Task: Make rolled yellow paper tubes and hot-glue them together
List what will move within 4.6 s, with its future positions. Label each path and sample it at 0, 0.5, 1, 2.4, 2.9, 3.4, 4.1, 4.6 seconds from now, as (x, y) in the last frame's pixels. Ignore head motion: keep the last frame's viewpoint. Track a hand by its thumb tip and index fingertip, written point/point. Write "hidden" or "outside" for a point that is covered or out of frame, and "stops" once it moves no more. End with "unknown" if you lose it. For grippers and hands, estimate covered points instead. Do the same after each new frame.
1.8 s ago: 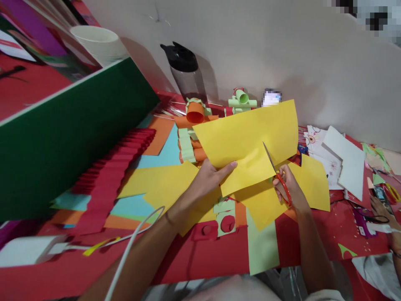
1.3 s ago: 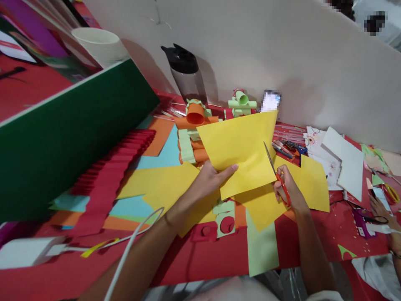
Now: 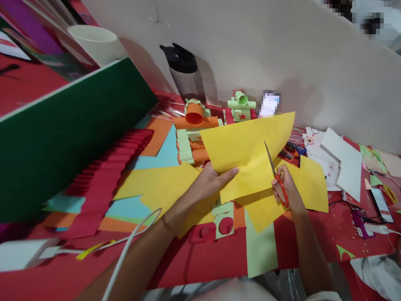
red and yellow handled scissors: (276, 175) (276, 175) (276, 174) (276, 174) (291, 172) (296, 169) (288, 167) (289, 167)
large yellow paper sheet: (247, 154) (247, 154) (250, 157) (251, 158) (224, 140) (252, 175) (246, 169) (252, 178)
left hand: (242, 167)/(241, 157) (242, 167)/(241, 156) (244, 169)/(243, 159) (245, 172)/(245, 163) (231, 157)/(225, 144) (212, 181)/(240, 168) (235, 164)/(230, 150) (240, 166)/(241, 166)
right hand: (269, 181)/(279, 176) (269, 181)/(276, 176) (268, 178)/(276, 176) (267, 178)/(277, 175) (296, 185)/(283, 172) (281, 178)/(289, 167) (277, 171)/(284, 164) (277, 169)/(284, 161)

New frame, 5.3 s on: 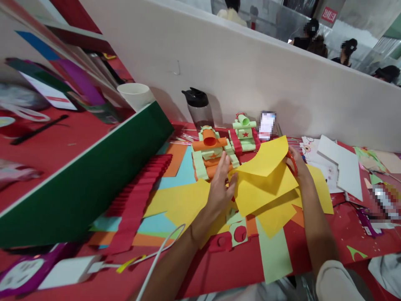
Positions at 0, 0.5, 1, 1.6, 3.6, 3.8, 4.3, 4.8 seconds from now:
red and yellow handled scissors: (292, 161) (282, 155) (283, 155) (293, 150) (291, 172) (292, 173) (290, 167) (280, 166)
large yellow paper sheet: (262, 174) (261, 176) (263, 178) (258, 161) (246, 139) (247, 125) (238, 130) (229, 129)
right hand: (278, 156)/(280, 149) (275, 163)/(277, 154) (274, 161)/(278, 153) (283, 156)/(287, 148) (288, 182)/(287, 176) (294, 185)/(288, 177) (304, 178)/(287, 172) (279, 174)/(274, 173)

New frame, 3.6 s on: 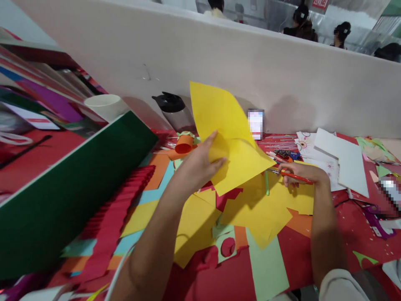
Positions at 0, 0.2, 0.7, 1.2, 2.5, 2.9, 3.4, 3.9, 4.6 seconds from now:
red and yellow handled scissors: (283, 173) (284, 175) (280, 167) (269, 168) (260, 167) (260, 166) (259, 167) (259, 167) (256, 165)
large yellow paper sheet: (229, 140) (227, 125) (214, 132) (204, 132) (212, 134) (212, 134) (213, 135) (213, 135) hidden
left hand: (225, 157)/(217, 132) (230, 151)/(213, 123) (219, 143)/(182, 120) (214, 144)/(168, 119) (220, 148)/(182, 120) stops
right hand: (279, 185)/(280, 177) (285, 188)/(280, 178) (293, 181)/(278, 173) (268, 177)/(264, 175) (257, 175)/(255, 176) (257, 175)/(254, 176) (257, 177)/(255, 174) (257, 177)/(254, 173) (253, 175)/(252, 173)

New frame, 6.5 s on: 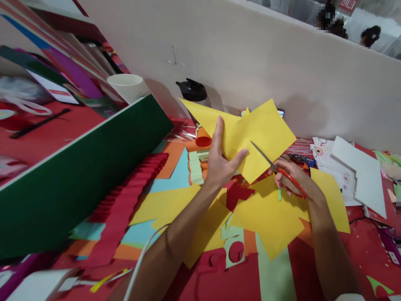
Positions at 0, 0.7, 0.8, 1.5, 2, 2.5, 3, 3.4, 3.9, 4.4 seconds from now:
left hand: (250, 152)/(222, 115) (251, 154)/(224, 115) (252, 154)/(225, 116) (249, 151)/(228, 118) (247, 149)/(230, 119) (248, 149)/(231, 119) (251, 150)/(235, 119) (250, 150)/(232, 118) (254, 152)/(240, 121) (253, 152)/(238, 120)
right hand: (269, 176)/(269, 176) (269, 180)/(282, 170) (269, 179)/(281, 171) (267, 176)/(282, 168) (270, 175)/(280, 169) (266, 174)/(280, 167) (268, 175)/(279, 168) (265, 173)/(280, 166) stops

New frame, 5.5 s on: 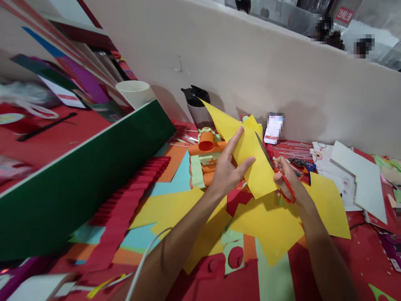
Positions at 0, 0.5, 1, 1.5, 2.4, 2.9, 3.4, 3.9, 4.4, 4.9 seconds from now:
red and yellow handled scissors: (275, 169) (275, 169) (276, 168) (290, 179) (303, 189) (284, 203) (284, 203) (284, 203) (276, 199) (306, 188)
large yellow paper sheet: (247, 148) (249, 149) (250, 149) (251, 150) (250, 165) (258, 183) (266, 188) (266, 164) (245, 155) (245, 156)
left hand: (256, 158)/(243, 126) (259, 160)/(247, 128) (260, 161)/(248, 130) (262, 163)/(250, 131) (247, 174)/(246, 167) (255, 193)/(266, 167) (261, 191)/(269, 180) (259, 175)/(263, 167) (254, 160)/(251, 146) (253, 161)/(251, 140)

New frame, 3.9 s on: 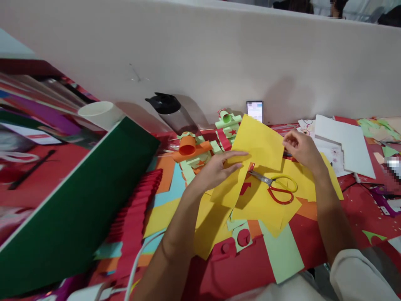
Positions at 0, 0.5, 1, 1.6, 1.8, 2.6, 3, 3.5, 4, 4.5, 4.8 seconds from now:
red and yellow handled scissors: (270, 182) (269, 182) (289, 165) (277, 162) (275, 162) (275, 163) (271, 165) stops
large yellow paper sheet: (251, 152) (227, 148) (227, 150) (239, 159) (241, 163) (241, 166) (244, 170) (245, 166) (247, 173) stops
left hand: (245, 164)/(249, 155) (236, 151)/(232, 138) (235, 152)/(229, 133) (246, 159)/(241, 137) (250, 161)/(246, 139) (251, 163)/(249, 142) (252, 167)/(253, 144) (249, 162)/(253, 148) (252, 167)/(256, 151) (255, 168)/(258, 152) (256, 170)/(259, 152)
right hand: (283, 147)/(282, 146) (277, 190)/(270, 177) (294, 178)/(286, 165) (283, 178)/(276, 163) (278, 175)/(275, 166) (274, 175)/(275, 167) (275, 179)/(274, 168) (273, 180)/(275, 168) (269, 179)/(273, 170) stops

